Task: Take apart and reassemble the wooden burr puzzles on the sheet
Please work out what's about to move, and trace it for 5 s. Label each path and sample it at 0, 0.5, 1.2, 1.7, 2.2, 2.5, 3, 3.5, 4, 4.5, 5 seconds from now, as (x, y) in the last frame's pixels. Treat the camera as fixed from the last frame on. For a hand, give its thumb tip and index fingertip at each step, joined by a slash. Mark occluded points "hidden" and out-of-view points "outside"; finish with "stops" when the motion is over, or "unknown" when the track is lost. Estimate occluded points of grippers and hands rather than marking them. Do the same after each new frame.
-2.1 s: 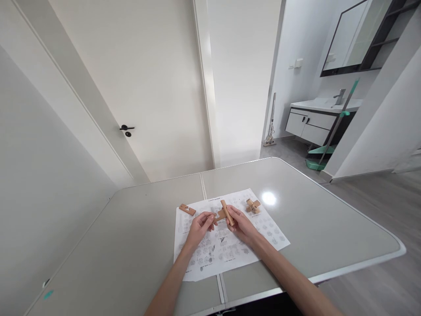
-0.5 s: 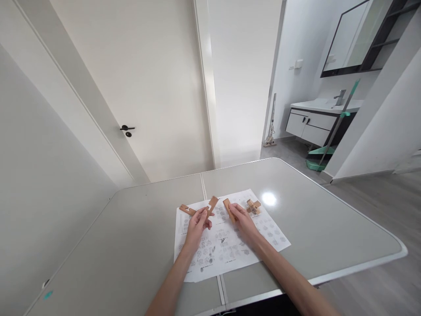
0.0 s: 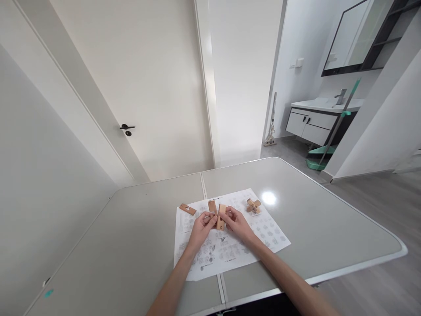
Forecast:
flat notched wooden slat: (212, 211) (200, 206) (178, 214) (181, 218) (182, 219) (181, 220) (182, 222) (180, 221) (178, 220) (175, 218) (178, 221)
flat notched wooden slat: (221, 217) (209, 209) (183, 210) (185, 214) (185, 215) (185, 215) (185, 215) (187, 215) (183, 214) (178, 212) (182, 215)
light wooden block burr puzzle: (253, 206) (253, 206) (253, 206) (253, 206) (253, 206) (253, 206) (253, 206) (253, 206) (255, 206) (253, 205) (224, 207)
left hand: (217, 217)/(214, 218) (208, 211)/(205, 212) (182, 212)/(178, 216) (176, 208)/(177, 214) (176, 209)/(177, 221) (176, 213)/(175, 223) (175, 214)/(172, 220) (183, 209)/(181, 210) (194, 213)/(195, 213) (197, 214)/(199, 216) (203, 215)/(204, 216)
right hand: (221, 214)/(224, 217) (222, 213)/(223, 209) (221, 218)/(220, 215) (221, 219)/(221, 216) (221, 218)/(220, 217) (221, 218)/(220, 217) (221, 218)/(220, 219) (235, 207)/(246, 195) (237, 207)/(250, 194) (238, 207)/(247, 195) (228, 206)/(226, 210)

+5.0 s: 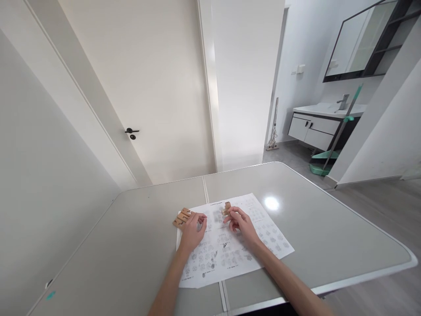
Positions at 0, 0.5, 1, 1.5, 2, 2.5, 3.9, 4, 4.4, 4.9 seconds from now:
light wooden block burr puzzle: (228, 212) (217, 225) (212, 217) (215, 221) (214, 223) (216, 228) (214, 222) (213, 223) (213, 226) (219, 215)
left hand: (206, 219)/(207, 220) (212, 220)/(217, 227) (213, 223)/(209, 210) (219, 228)/(216, 215) (218, 231)/(217, 219) (218, 237)/(219, 221) (220, 229)/(215, 222) (220, 229)/(215, 222) (224, 235)/(217, 220) (216, 227)/(209, 217)
right hand: (232, 211)/(229, 214) (220, 228)/(221, 235) (221, 225)/(217, 227) (223, 218)/(225, 223) (221, 228)/(218, 233) (221, 236)/(220, 238) (219, 228)/(220, 223) (220, 226)/(219, 223) (221, 224)/(219, 222) (227, 214)/(224, 216)

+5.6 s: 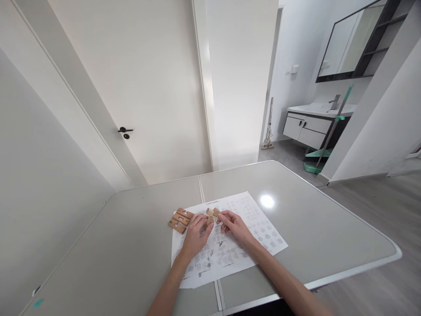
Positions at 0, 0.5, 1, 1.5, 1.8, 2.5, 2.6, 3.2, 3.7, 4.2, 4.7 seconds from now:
light wooden block burr puzzle: (212, 215) (211, 217) (212, 218) (211, 219) (208, 222) (211, 216) (212, 216) (215, 218) (210, 223) (210, 228) (208, 226)
left hand: (211, 224)/(212, 225) (210, 222)/(212, 225) (210, 222)/(212, 225) (209, 222)/(211, 224) (208, 221)/(209, 224) (210, 222)/(208, 226) (210, 223)/(208, 226) (216, 232)/(213, 223) (216, 234)/(213, 217) (221, 241)/(216, 222) (216, 232)/(208, 219)
right hand: (221, 215)/(218, 218) (219, 217)/(217, 222) (219, 218)/(218, 231) (220, 219)/(218, 230) (215, 227)/(217, 231) (223, 211)/(224, 218) (223, 212)/(222, 218) (223, 213)/(218, 217) (217, 220)/(216, 221) (215, 223)/(214, 224) (218, 220)/(222, 225)

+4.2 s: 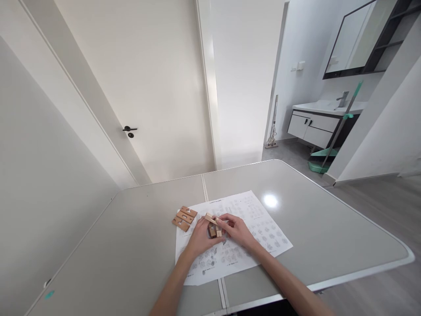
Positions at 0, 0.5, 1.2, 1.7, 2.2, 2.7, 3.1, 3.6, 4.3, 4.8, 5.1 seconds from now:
light wooden block burr puzzle: (213, 226) (211, 224) (210, 227) (204, 225) (199, 222) stops
left hand: (224, 239)/(219, 220) (219, 230)/(212, 218) (215, 229)/(215, 216) (210, 225)/(209, 221) (193, 210)/(191, 209) (173, 208)/(173, 209) (174, 208)/(173, 209) (175, 208)/(175, 210) (179, 211)/(178, 211) stops
right hand: (219, 221)/(217, 223) (222, 218)/(226, 223) (219, 227)/(219, 227) stops

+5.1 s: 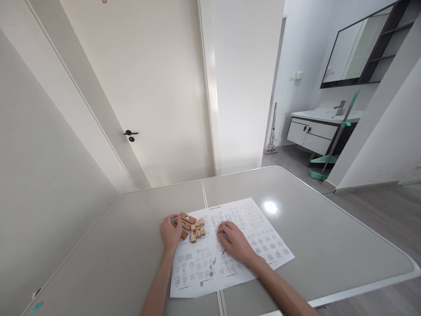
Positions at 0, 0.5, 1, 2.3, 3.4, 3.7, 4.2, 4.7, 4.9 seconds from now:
left hand: (179, 217)/(178, 218) (179, 217)/(178, 218) (180, 218)/(179, 218) (185, 219)/(180, 218) (192, 220)/(183, 217) stops

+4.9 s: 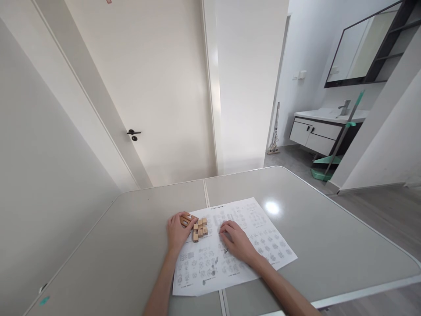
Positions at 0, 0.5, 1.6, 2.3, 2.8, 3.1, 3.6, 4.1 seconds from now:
flat notched wooden slat: (191, 217) (190, 217) (189, 218) (187, 218) (187, 218) (185, 224) (183, 235) (184, 242)
flat notched wooden slat: (185, 221) (185, 220) (185, 223) (185, 224) (185, 225) (183, 231) (180, 242) (180, 249)
left hand: (195, 219)/(187, 215) (193, 219)/(185, 215) (193, 222)/(185, 216) (191, 222)/(183, 217) (190, 223)/(183, 215) (188, 229)/(182, 221) (185, 243)/(179, 229) (184, 250)/(178, 235)

